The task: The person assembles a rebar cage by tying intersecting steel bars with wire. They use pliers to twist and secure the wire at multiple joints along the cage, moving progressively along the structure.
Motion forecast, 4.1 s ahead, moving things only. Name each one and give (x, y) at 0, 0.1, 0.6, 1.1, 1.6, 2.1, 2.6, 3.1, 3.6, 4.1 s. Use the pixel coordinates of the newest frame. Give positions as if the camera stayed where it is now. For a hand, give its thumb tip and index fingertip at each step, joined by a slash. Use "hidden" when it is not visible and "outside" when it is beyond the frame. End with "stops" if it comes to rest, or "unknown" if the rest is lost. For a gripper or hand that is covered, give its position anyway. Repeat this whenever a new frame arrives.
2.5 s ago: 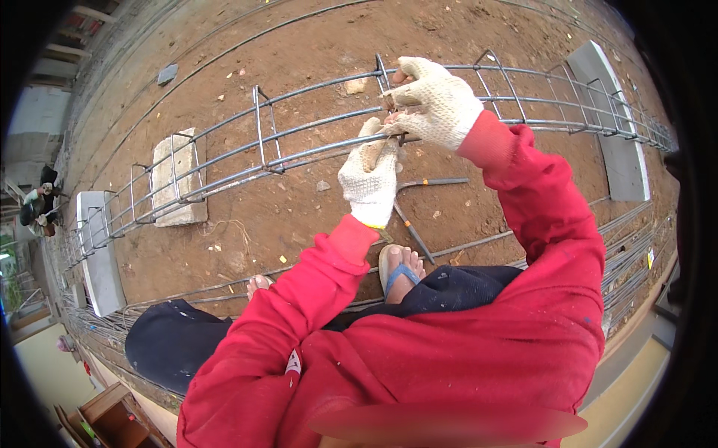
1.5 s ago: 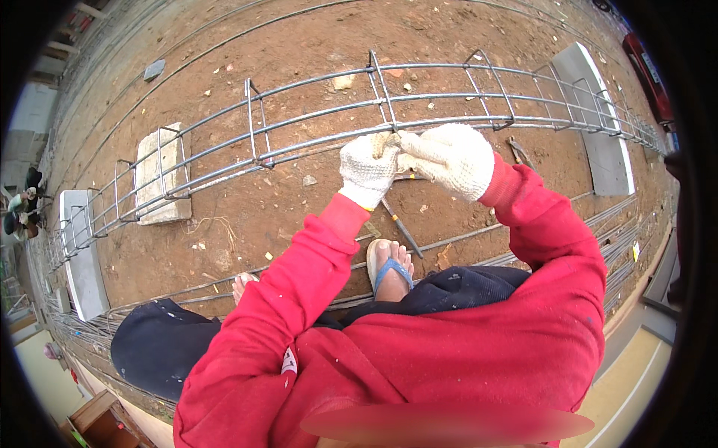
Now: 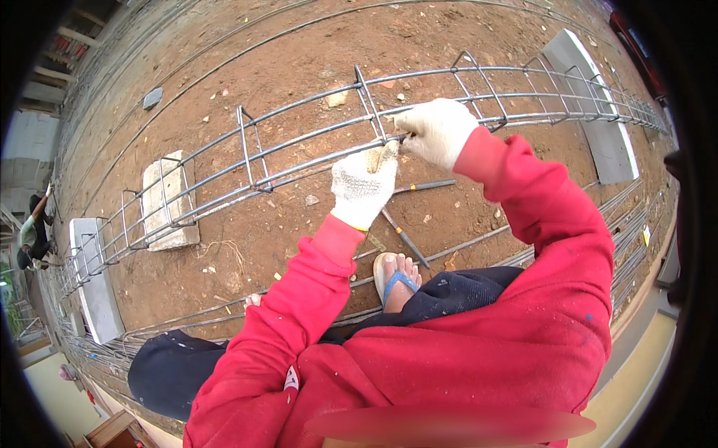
thin dark tie wire: (394, 139) (391, 138) (388, 140) (391, 139) (392, 141) (390, 147) (376, 100) (364, 96) (388, 130) (378, 141)
left hand: (389, 152)/(387, 150) (390, 152)/(387, 150) (391, 152)/(388, 150) (396, 153)/(391, 154) (398, 153)/(392, 156) (396, 159)/(392, 156) (349, 89)/(359, 81) (388, 146)/(381, 130) (378, 158)/(383, 149) (370, 153)/(377, 144)
right hand: (405, 137)/(404, 132) (403, 134)/(395, 127) (400, 124)/(388, 95) (402, 127)/(386, 112) (387, 117)/(370, 93) (405, 149)/(385, 117) (392, 131)/(378, 105) (368, 102)/(376, 102) (398, 94)/(388, 90) (364, 73)/(364, 77)

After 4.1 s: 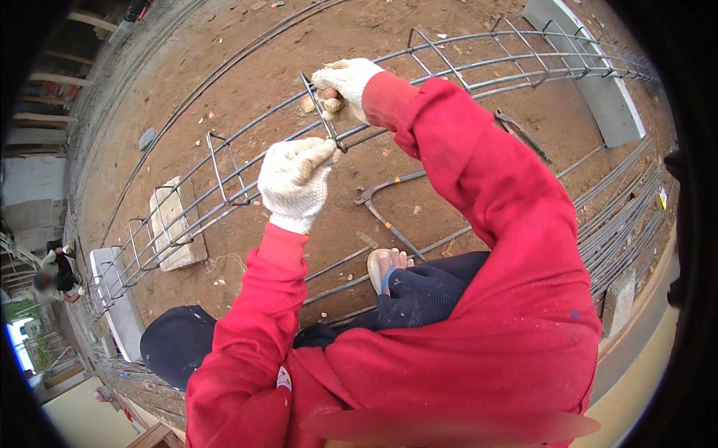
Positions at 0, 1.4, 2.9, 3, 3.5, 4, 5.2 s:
pincer pliers with orange-banded handles: (392, 203) (398, 204) (350, 117) (346, 112) (363, 147) (344, 129) (353, 73)
thin dark tie wire: (338, 142) (221, 123) (501, 308) (503, 308) (529, 293) (505, 281) hidden
left hand: (330, 156)/(330, 147) (239, 216)/(255, 213) (443, 122)/(440, 109) (452, 124)/(452, 107) (466, 157)/(466, 136) (436, 130)/(449, 125) (361, 77)/(394, 56)
right hand: (316, 77)/(317, 81) (424, 191)/(416, 175) (369, 48)/(362, 29) (365, 49)/(360, 26) (397, 124)/(390, 76) (377, 89)/(347, 42) outside

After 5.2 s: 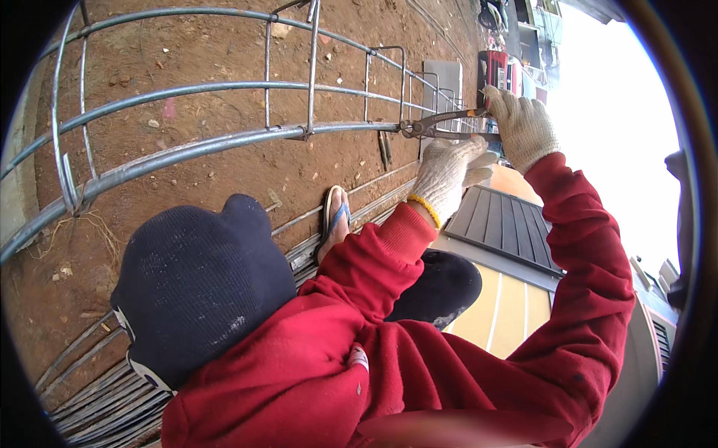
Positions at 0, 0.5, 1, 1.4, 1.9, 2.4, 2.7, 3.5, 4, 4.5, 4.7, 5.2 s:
pincer pliers with orange-banded handles: (460, 124) (462, 135) (458, 150) (461, 157) (457, 164) (457, 166) (449, 168) (456, 138) stops
left hand: (470, 140)/(481, 143) (484, 150)/(488, 150) (467, 149)/(450, 140) (473, 159)/(469, 123) (450, 176)/(474, 160) (457, 182)/(471, 145) (450, 186)/(467, 148) (486, 136)/(484, 115) (489, 121)/(490, 131) (478, 114)/(480, 114) (461, 111)/(472, 114) (462, 99)/(492, 112)
right hand: (503, 116)/(491, 90) (506, 154)/(502, 148) (489, 186)/(483, 159) (481, 211)/(498, 133) (485, 204)/(491, 131) (487, 208)/(491, 136) (484, 191)/(484, 134) (502, 140)/(484, 105) (511, 169)/(508, 158) (514, 133)/(504, 106) (502, 155)/(494, 134) (503, 129)/(487, 105)

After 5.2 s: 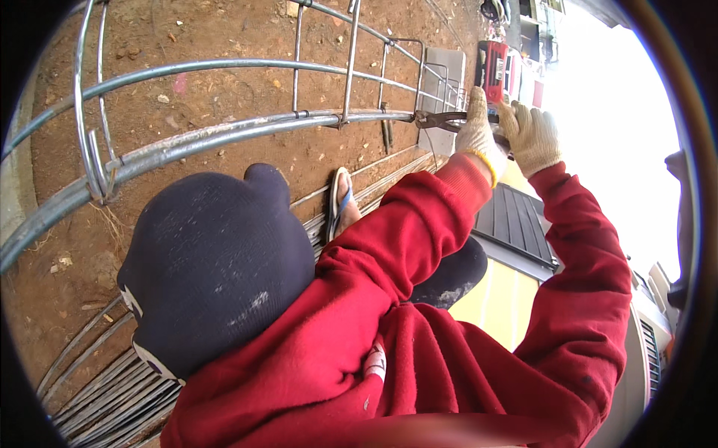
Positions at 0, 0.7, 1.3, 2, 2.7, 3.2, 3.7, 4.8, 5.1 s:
pincer pliers with orange-banded handles: (467, 125) (475, 148) (487, 162) (381, 154) (413, 134) (413, 134) (351, 121) (406, 148) (404, 140)
thin dark tie wire: hidden hidden hidden hidden (375, 144) (386, 137) (424, 128) (397, 115) (390, 112)
left hand: (475, 91)/(501, 105) (459, 108)/(469, 114) (417, 149)/(416, 163) (361, 146)/(362, 149) (369, 151)/(370, 161) (381, 149)/(376, 139) (425, 129)/(426, 120) (442, 134)/(431, 137) (438, 61)/(430, 58)
right hand: (511, 122)/(499, 99) (502, 187)/(494, 170) (525, 201)/(529, 202) (395, 173)/(387, 166) (385, 135)/(382, 126) (393, 140)/(391, 131) (353, 137)/(362, 126) (388, 165)/(387, 161) (390, 166)/(383, 156)

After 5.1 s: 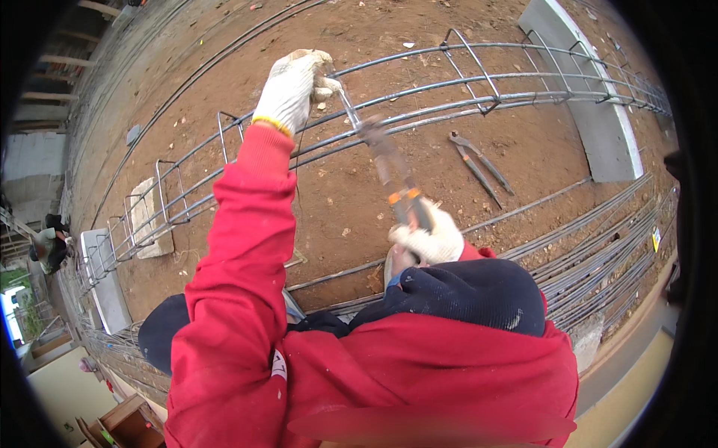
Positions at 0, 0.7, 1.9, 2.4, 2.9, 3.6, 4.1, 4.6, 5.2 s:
pincer pliers with orange-banded handles: (399, 185) (404, 186) (446, 193) (440, 203) stops
thin dark tie wire: (302, 168) (309, 120) (352, 187) (354, 148) (371, 158) (369, 154) (373, 147) (377, 141) (371, 147)
left hand: (322, 60)/(327, 64) (329, 51)/(333, 61) (349, 189)/(355, 175) (347, 153)/(351, 143) (362, 142)/(371, 138) (368, 148)/(366, 140) (367, 141)/(370, 146) (367, 139)/(368, 138) (368, 144)/(369, 139)
right hand: (401, 231)/(408, 218) (394, 221)/(401, 216) (446, 227)/(460, 210) (441, 115)/(441, 86) (343, 98)/(349, 85) (380, 168)/(369, 151) (407, 154)/(377, 138) (391, 137)/(395, 119) (378, 118)/(359, 93)

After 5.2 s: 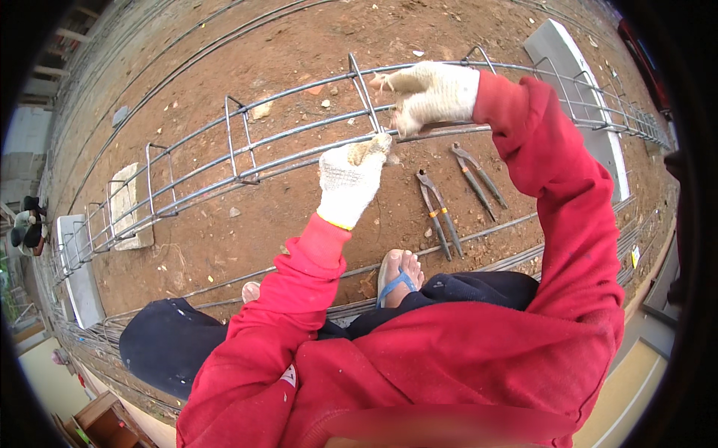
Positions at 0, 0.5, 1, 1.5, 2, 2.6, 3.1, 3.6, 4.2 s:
thin dark tie wire: (384, 151) (386, 140) (390, 131) (401, 131) (381, 141) (388, 82) (423, 134) (378, 132) (387, 98)
left hand: (381, 148)/(381, 142) (381, 147)/(384, 141) (392, 145)/(389, 146) (402, 145)/(400, 145) (390, 179)/(382, 181) (359, 107)/(370, 131) (409, 133)/(427, 131) (390, 150)/(401, 149) (377, 150)/(388, 147)
right hand: (398, 123)/(378, 95) (386, 115)/(377, 88) (391, 113)/(394, 109) (406, 118)/(393, 93) (409, 145)/(384, 130) (371, 119)/(364, 109) (440, 141)/(425, 122) (373, 89)/(356, 74) (381, 57)/(362, 54)

